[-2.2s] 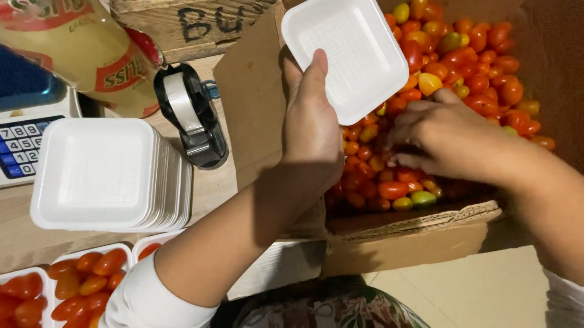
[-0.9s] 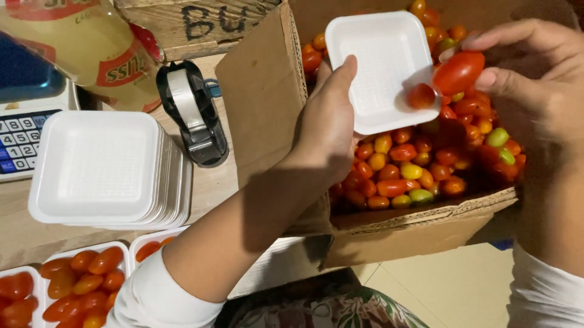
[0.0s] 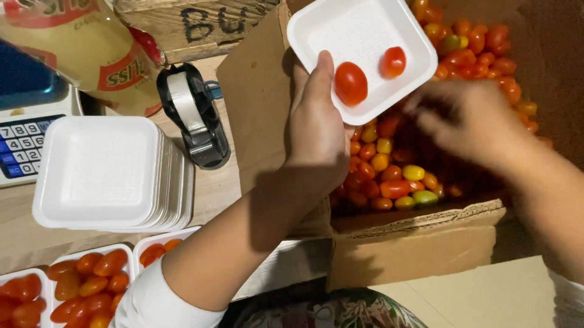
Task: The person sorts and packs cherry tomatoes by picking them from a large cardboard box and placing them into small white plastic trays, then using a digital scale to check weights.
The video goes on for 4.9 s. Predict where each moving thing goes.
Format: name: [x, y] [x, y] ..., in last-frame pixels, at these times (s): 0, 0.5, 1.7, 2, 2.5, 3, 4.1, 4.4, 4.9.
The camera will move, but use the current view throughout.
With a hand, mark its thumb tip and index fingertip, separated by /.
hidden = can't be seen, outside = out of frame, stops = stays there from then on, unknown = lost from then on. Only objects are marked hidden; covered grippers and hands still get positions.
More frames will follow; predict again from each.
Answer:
white foam tray: [361, 53] [342, 53] [346, 57] [361, 55] [389, 72] [384, 68] [350, 49] [363, 54] [359, 52]
small red cherry tomato: [393, 62] [384, 53] [389, 55] [406, 67] [415, 69] [413, 87] [384, 51] [395, 60] [403, 57]
large red oval tomato: [350, 84] [376, 72] [364, 79] [378, 84] [394, 102] [380, 94] [351, 90] [360, 93] [357, 91]
dark orange-red cherry tomato: hidden hidden hidden [427, 68] [432, 94] [432, 96] [378, 72] [387, 79] [385, 75]
plump red oval tomato: hidden hidden hidden hidden hidden hidden hidden [419, 98] [347, 56]
left hand: [322, 59]/[319, 38] [312, 60]/[311, 45] [308, 63]/[317, 50] [326, 58]/[342, 47] [350, 61]/[375, 57] [349, 61]/[368, 58] [309, 58]/[310, 48] [322, 62]/[333, 51] [316, 60]/[327, 48]
right hand: [422, 118]/[410, 112] [367, 163]/[350, 155] [366, 182]/[349, 173] [440, 68]/[427, 55] [443, 61]/[432, 20] [389, 119]/[389, 75] [348, 202]/[357, 190] [427, 112]/[434, 88] [378, 192]/[380, 196]

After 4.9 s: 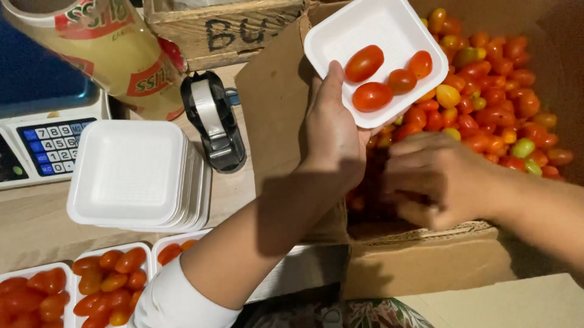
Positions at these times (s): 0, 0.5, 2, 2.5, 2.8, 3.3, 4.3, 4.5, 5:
white foam tray: [376, 59] [374, 62] [374, 50] [371, 45] [369, 52] [381, 59] [384, 60] [385, 59] [374, 55]
small red cherry tomato: [419, 65] [417, 63] [419, 50] [416, 52] [415, 59] [428, 73] [427, 72] [428, 71] [419, 61]
large red oval tomato: [372, 97] [371, 94] [371, 83] [370, 84] [369, 90] [376, 97] [373, 99] [375, 98] [371, 92]
dark orange-red cherry tomato: [401, 81] [399, 80] [400, 67] [397, 68] [397, 75] [408, 85] [404, 86] [405, 85] [399, 76]
plump red oval tomato: [364, 63] [368, 65] [370, 54] [368, 56] [367, 62] [378, 70] [376, 70] [377, 70] [370, 64]
slender red grape tomato: hidden hidden [409, 31] [407, 32] [404, 40] [420, 52] [420, 50] [420, 50] [409, 43]
orange-red oval tomato: hidden hidden hidden hidden hidden [410, 25] [405, 32] [406, 31] [389, 23]
left hand: [334, 66]/[344, 55] [335, 65]/[341, 51] [332, 56]/[343, 44] [330, 49]/[335, 44] [328, 55]/[336, 49] [340, 65]/[354, 51] [339, 61]/[342, 53] [341, 62]/[344, 54] [330, 65]/[347, 56]
right hand: [391, 194]/[393, 198] [382, 178]/[381, 174] [312, 192]/[305, 187] [332, 193]/[324, 188] [380, 182]/[365, 174] [433, 18]/outside [353, 213]/[349, 200] [356, 214]/[360, 208] [433, 166]/[385, 164]

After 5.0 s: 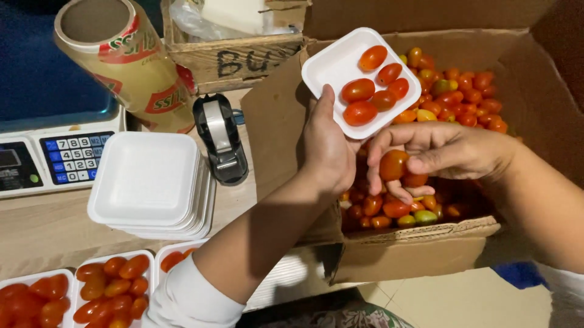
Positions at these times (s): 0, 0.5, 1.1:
white foam tray: [361, 83] [358, 83] [398, 107]
small red cherry tomato: [398, 88] [398, 88] [431, 127]
large red oval tomato: [360, 113] [360, 112] [383, 132]
dark orange-red cherry tomato: [382, 100] [384, 101] [411, 131]
plump red oval tomato: [358, 90] [359, 90] [392, 111]
slender red grape tomato: [389, 74] [391, 74] [425, 110]
orange-red oval tomato: [372, 58] [376, 60] [417, 97]
orange-red cherry tomato: [393, 165] [430, 107] [415, 72]
red cherry tomato: [415, 178] [447, 131] hidden
left hand: [325, 90]/[339, 84] [330, 89]/[342, 83] [367, 95]/[386, 97]
right hand: [409, 168]/[372, 168] [454, 105]/[413, 107] [413, 83]/[413, 68]

